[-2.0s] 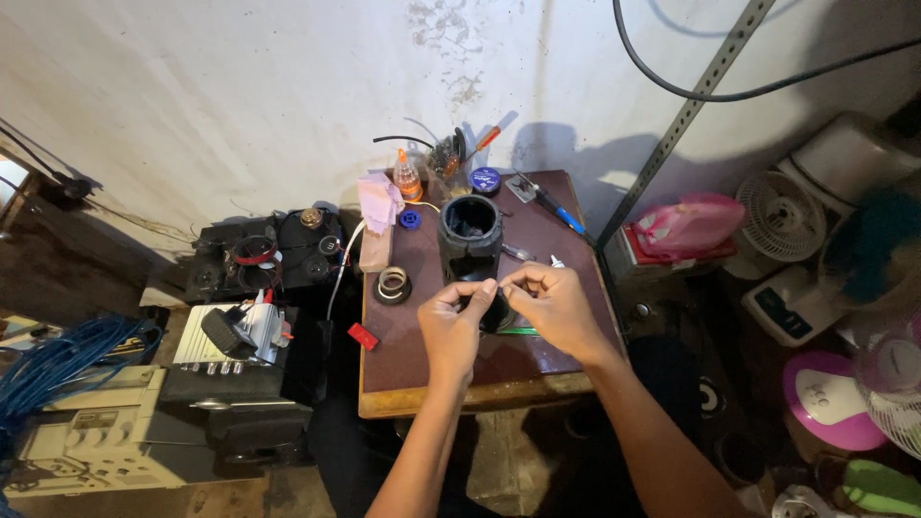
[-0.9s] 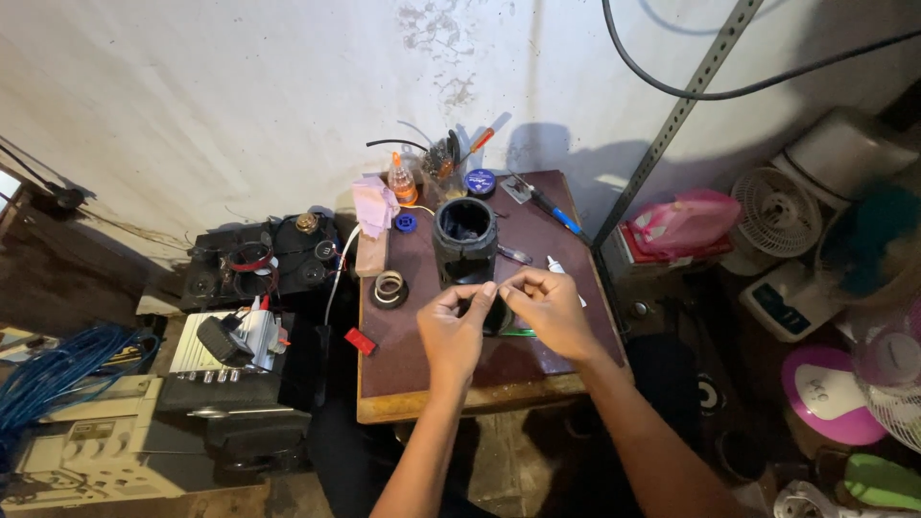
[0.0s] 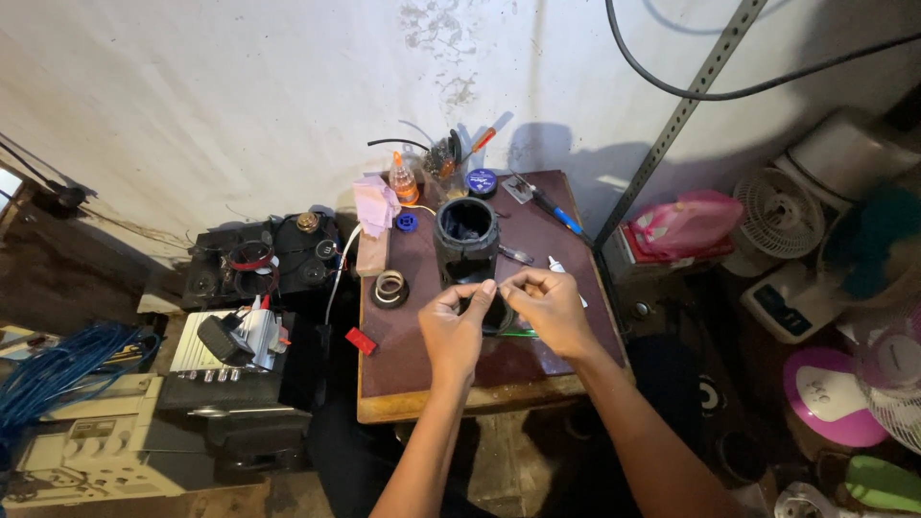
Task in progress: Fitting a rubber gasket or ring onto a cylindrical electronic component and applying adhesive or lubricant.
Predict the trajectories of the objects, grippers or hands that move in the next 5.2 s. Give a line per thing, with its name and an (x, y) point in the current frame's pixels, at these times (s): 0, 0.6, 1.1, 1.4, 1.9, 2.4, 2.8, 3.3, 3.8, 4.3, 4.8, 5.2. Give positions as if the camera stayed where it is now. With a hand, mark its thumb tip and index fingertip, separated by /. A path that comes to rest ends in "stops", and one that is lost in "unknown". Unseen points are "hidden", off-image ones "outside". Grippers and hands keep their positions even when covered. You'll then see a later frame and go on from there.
round black rubber diaphragm disc: (492, 308) (490, 311) (489, 309) (490, 306) (493, 305) (489, 306) (492, 308) (492, 307) (492, 305) (487, 301) (509, 299) (504, 300)
left hand: (492, 283)/(490, 287) (487, 284)/(488, 288) (498, 282)/(496, 287) (497, 281)/(498, 287) (493, 278)/(496, 286) (498, 282)/(496, 285) (491, 282)/(494, 290) (498, 284)/(498, 290) (497, 281)/(497, 287) (473, 277)/(477, 288) (486, 292)/(488, 295) (467, 290)/(481, 315)

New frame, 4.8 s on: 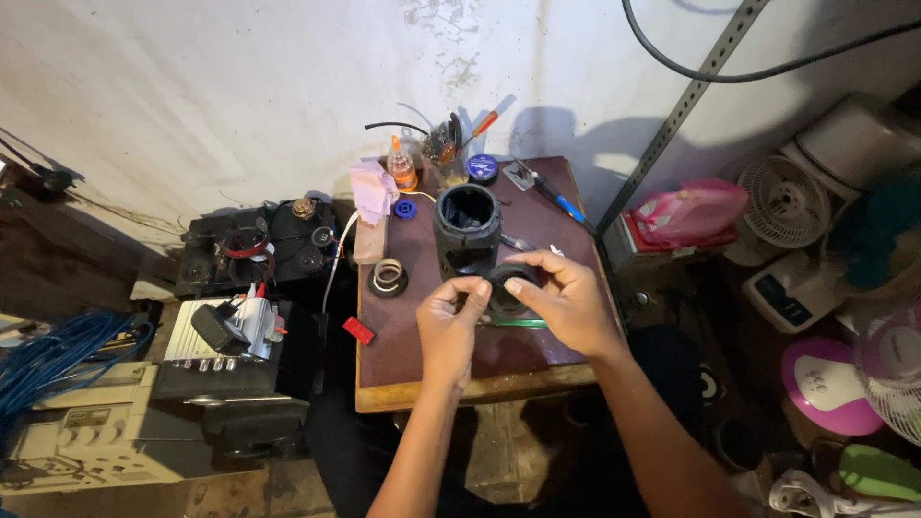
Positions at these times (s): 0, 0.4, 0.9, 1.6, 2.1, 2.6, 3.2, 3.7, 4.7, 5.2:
round black rubber diaphragm disc: (511, 289) (506, 290) (505, 290) (502, 302) (501, 302) (505, 307) (497, 295) stops
left hand: (487, 282)/(489, 285) (468, 280)/(482, 306) (479, 279)/(489, 289) (476, 272)/(478, 273) (494, 284)/(491, 276) (496, 283)/(496, 287) (485, 279)/(492, 277) (494, 282)/(499, 282) (499, 280)/(502, 284) (489, 277)/(495, 279)
right hand: (509, 284)/(510, 266) (507, 286)/(512, 292) (502, 282)/(506, 282) (498, 292)/(503, 291) (500, 293)/(503, 295) (499, 302)/(504, 300) (498, 299)/(500, 284) (517, 293)/(510, 289) (511, 288)/(508, 287) (512, 278)/(505, 281)

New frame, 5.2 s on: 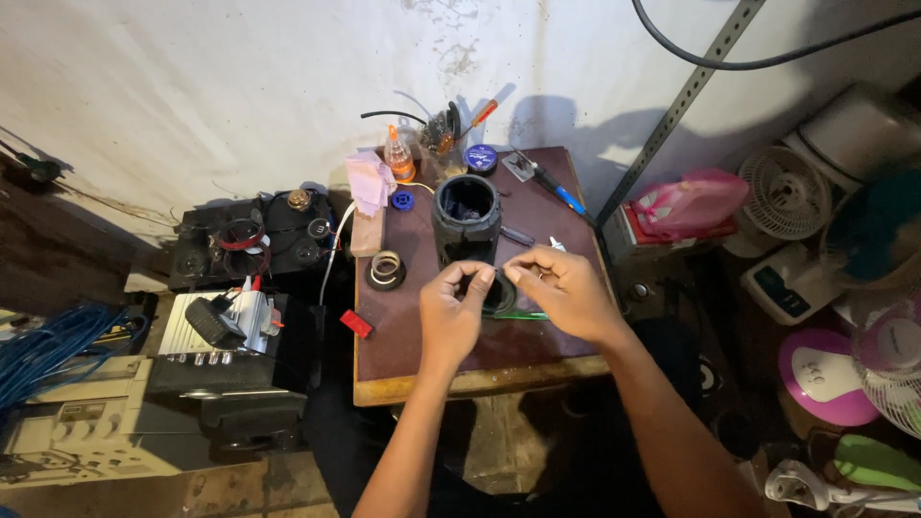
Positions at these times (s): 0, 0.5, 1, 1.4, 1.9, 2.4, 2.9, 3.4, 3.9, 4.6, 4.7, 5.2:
round black rubber diaphragm disc: (494, 292) (490, 290) (490, 292) (491, 290) (491, 290) (490, 286) (498, 286) (503, 292) (511, 292) (519, 286) stops
right hand: (512, 270)/(505, 274) (509, 278)/(501, 277) (512, 282)/(504, 276) (510, 280)/(504, 276) (509, 282)/(503, 278) (509, 280)/(506, 276) (506, 289)/(504, 279) (505, 288)/(506, 274) (506, 297)/(507, 286) (515, 282)/(512, 279) (518, 278)/(515, 271) (524, 268)/(520, 263)

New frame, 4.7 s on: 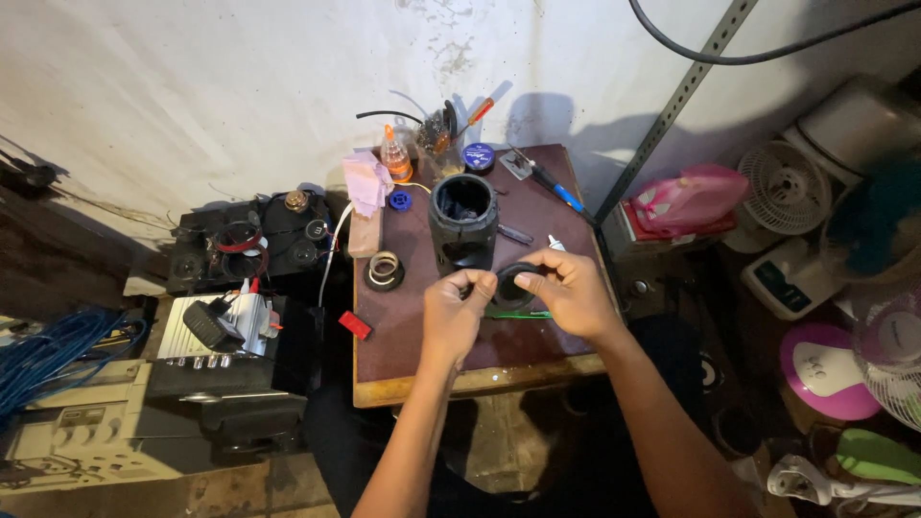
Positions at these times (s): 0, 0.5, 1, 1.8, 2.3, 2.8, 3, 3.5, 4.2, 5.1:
round black rubber diaphragm disc: (517, 285) (519, 279) (521, 274) (511, 268) (505, 266) (501, 266) (500, 266) (511, 270) (505, 282) (518, 281)
left hand: (492, 273)/(496, 286) (478, 270)/(495, 270) (499, 285)/(497, 275) (510, 284)/(515, 274) (507, 282)/(512, 271) (507, 282)/(512, 270) (505, 281)/(508, 270) (493, 282)/(495, 273) (494, 271)/(498, 269) (489, 275)/(503, 274)
right hand: (516, 277)/(513, 270) (522, 267)/(519, 262) (525, 261)/(520, 252) (520, 277)/(516, 266) (518, 273)/(515, 264) (519, 272)/(514, 265) (522, 270)/(514, 266) (530, 259)/(528, 247) (515, 271)/(512, 272) (511, 272)/(515, 268)

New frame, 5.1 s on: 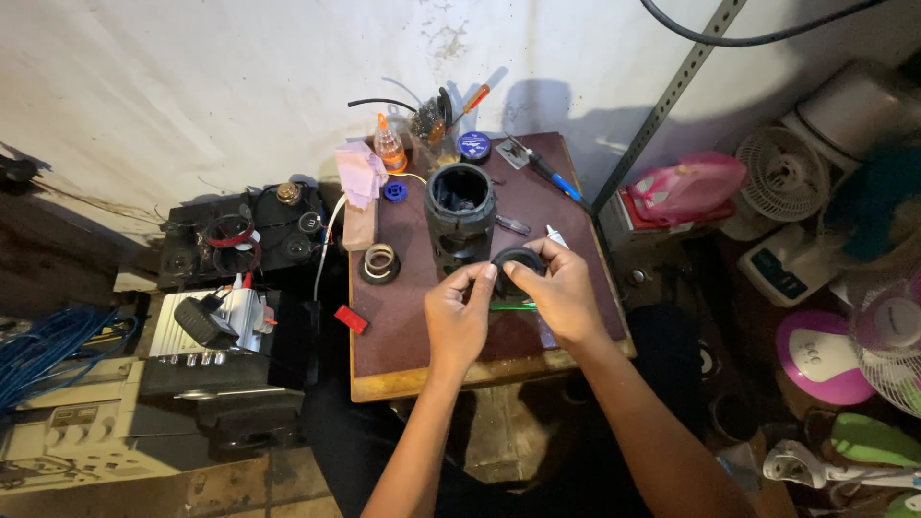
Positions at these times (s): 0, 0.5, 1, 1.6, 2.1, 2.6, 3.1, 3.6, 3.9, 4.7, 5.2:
round black rubber diaphragm disc: (517, 272) (516, 276) (513, 276) (511, 274) (511, 276) (494, 276) (493, 275) (493, 272) (496, 276) (506, 277) (504, 279)
left hand: (487, 267)/(501, 265) (497, 274)/(500, 265) (492, 270)/(497, 265) (492, 267)/(493, 261) (495, 268)/(495, 262) (491, 266)/(480, 249) (486, 274)/(479, 257) (483, 269)/(476, 259) (490, 278)/(490, 271) (495, 281)/(498, 276) (495, 284)/(497, 279)

